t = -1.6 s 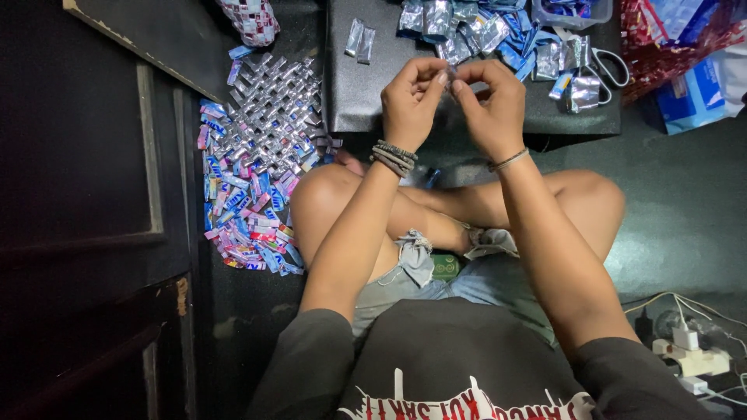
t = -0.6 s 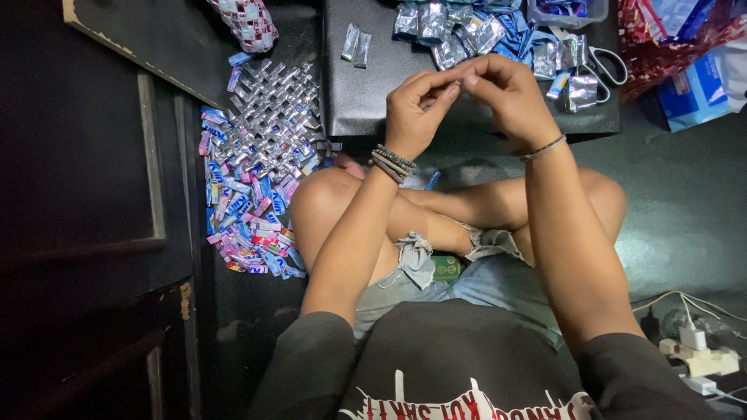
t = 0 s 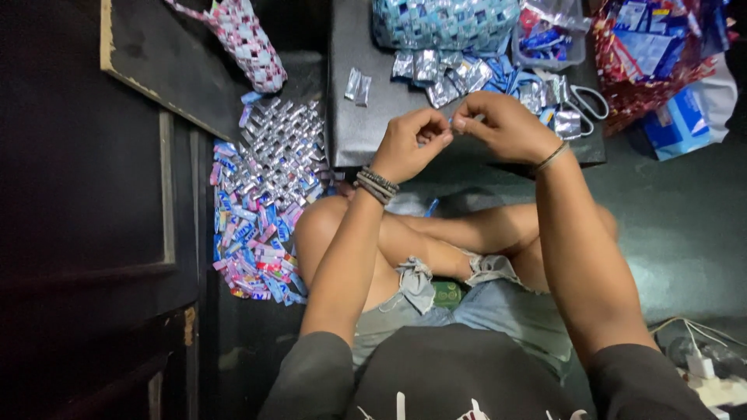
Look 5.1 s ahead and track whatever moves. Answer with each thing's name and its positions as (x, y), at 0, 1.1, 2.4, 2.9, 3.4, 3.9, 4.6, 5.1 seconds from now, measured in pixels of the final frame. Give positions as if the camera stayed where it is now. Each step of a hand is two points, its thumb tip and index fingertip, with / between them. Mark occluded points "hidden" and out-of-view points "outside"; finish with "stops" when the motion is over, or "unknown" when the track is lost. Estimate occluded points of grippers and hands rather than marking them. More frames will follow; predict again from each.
small folded silver foil wrapper: (452, 124) (464, 124) (469, 128) (470, 130) (461, 132) (468, 130) (468, 128) (452, 117)
left hand: (449, 134)/(448, 127) (447, 130)/(452, 129) (459, 136)/(457, 135) (454, 128)/(449, 134) (454, 129)/(451, 130) (459, 129)/(458, 131) (457, 129)/(461, 131) (444, 118)/(448, 115)
right hand: (452, 123)/(457, 125) (476, 125)/(474, 109) (482, 126)/(485, 126) (486, 121)/(487, 121) (469, 135)/(468, 129) (480, 127)/(482, 129) (477, 127)/(485, 126) (456, 113)/(468, 108)

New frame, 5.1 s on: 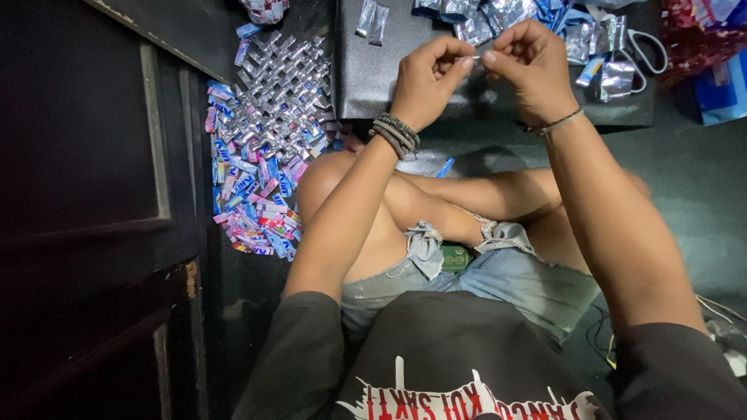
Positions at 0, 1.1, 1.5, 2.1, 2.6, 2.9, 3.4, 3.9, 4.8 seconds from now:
small folded silver foil wrapper: (477, 58) (468, 51) (472, 51) (461, 57) (464, 57) (467, 66) (468, 74) (475, 83) (478, 68)
left hand: (469, 60)/(473, 55) (460, 52)/(461, 59) (454, 49)/(457, 53) (448, 47)/(458, 47) (453, 62)/(457, 58) (455, 63)/(461, 61) (457, 74)/(461, 74) (470, 80)/(457, 79) (470, 69)/(462, 80)
right hand: (483, 54)/(498, 48) (476, 46)/(475, 54) (516, 27)/(475, 41) (475, 47)/(468, 60) (474, 59)/(474, 54) (475, 69)/(476, 66) (481, 81)/(479, 73) (500, 75)/(501, 80) (490, 68)/(492, 62)

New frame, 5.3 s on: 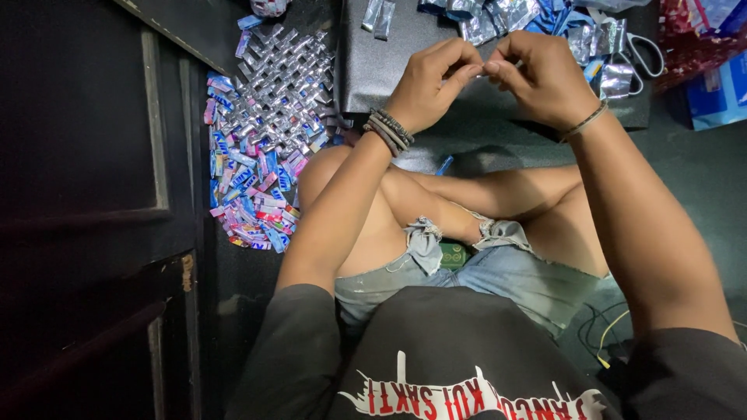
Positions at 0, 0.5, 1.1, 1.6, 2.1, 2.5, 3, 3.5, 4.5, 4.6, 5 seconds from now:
small folded silver foil wrapper: (483, 71) (488, 62) (487, 63) (482, 52) (470, 56) (468, 59) (453, 72) (459, 73) (473, 71) (478, 62) (511, 25)
left hand: (477, 66)/(476, 72) (471, 62)/(474, 68) (471, 64)/(475, 64) (470, 57)/(469, 46) (460, 54)/(462, 58) (453, 66)/(457, 62) (446, 74)/(455, 63) (453, 72)/(462, 66) (466, 67)/(469, 67) (466, 61)/(473, 55) (492, 28)/(498, 18)
right hand: (488, 63)/(494, 70) (502, 51)/(499, 60) (500, 49)/(497, 46) (472, 52)/(471, 54) (469, 52)/(466, 61) (464, 61)/(466, 55) (460, 73)/(460, 69) (463, 74)/(473, 77) (477, 74)/(484, 77) (482, 68)/(488, 64) (521, 26)/(529, 9)

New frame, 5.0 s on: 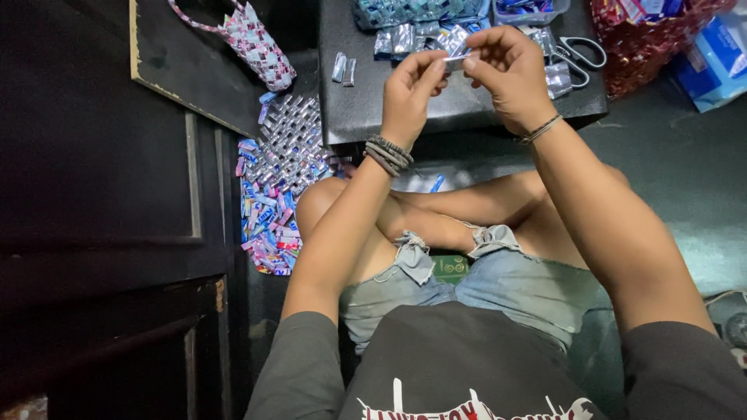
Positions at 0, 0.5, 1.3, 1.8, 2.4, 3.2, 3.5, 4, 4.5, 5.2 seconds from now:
small folded silver foil wrapper: (456, 60) (447, 63) (446, 71) (448, 69) (449, 65) (444, 69) (448, 74) (448, 64) (449, 70) (453, 95)
left hand: (439, 65)/(446, 57) (434, 66)/(443, 58) (438, 64)/(443, 63) (438, 72)/(445, 56) (440, 72)/(450, 58) (438, 73)/(447, 61) (443, 78)/(452, 67) (428, 62)/(437, 50) (432, 74)/(442, 61) (435, 95)/(428, 95)
right hand: (464, 58)/(468, 45) (461, 64)/(463, 58) (451, 74)/(460, 73) (458, 70)/(464, 66) (449, 58)/(460, 68) (446, 64)/(447, 61) (453, 65)/(459, 69) (456, 63)/(466, 59) (460, 70)/(463, 60) (478, 92)/(471, 93)

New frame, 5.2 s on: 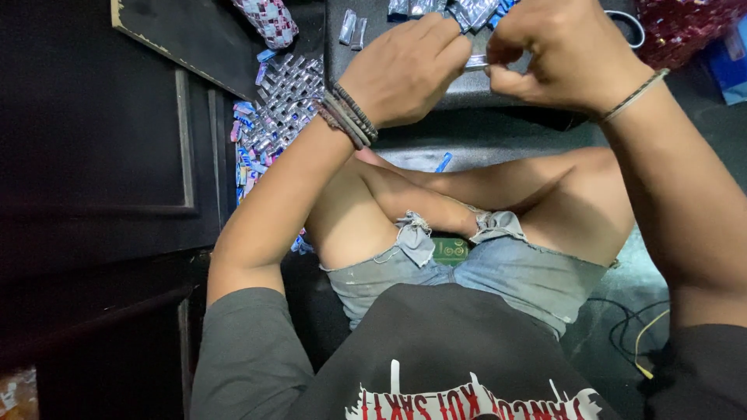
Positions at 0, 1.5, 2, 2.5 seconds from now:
small folded silver foil wrapper: (477, 63) (448, 71) stops
left hand: (458, 62)/(450, 62) (438, 68)/(443, 70) (435, 62)/(436, 66) (439, 69)/(438, 73)
right hand: (505, 62)/(498, 62) (453, 71)/(454, 69) (455, 67)/(456, 74) (461, 64)/(462, 68)

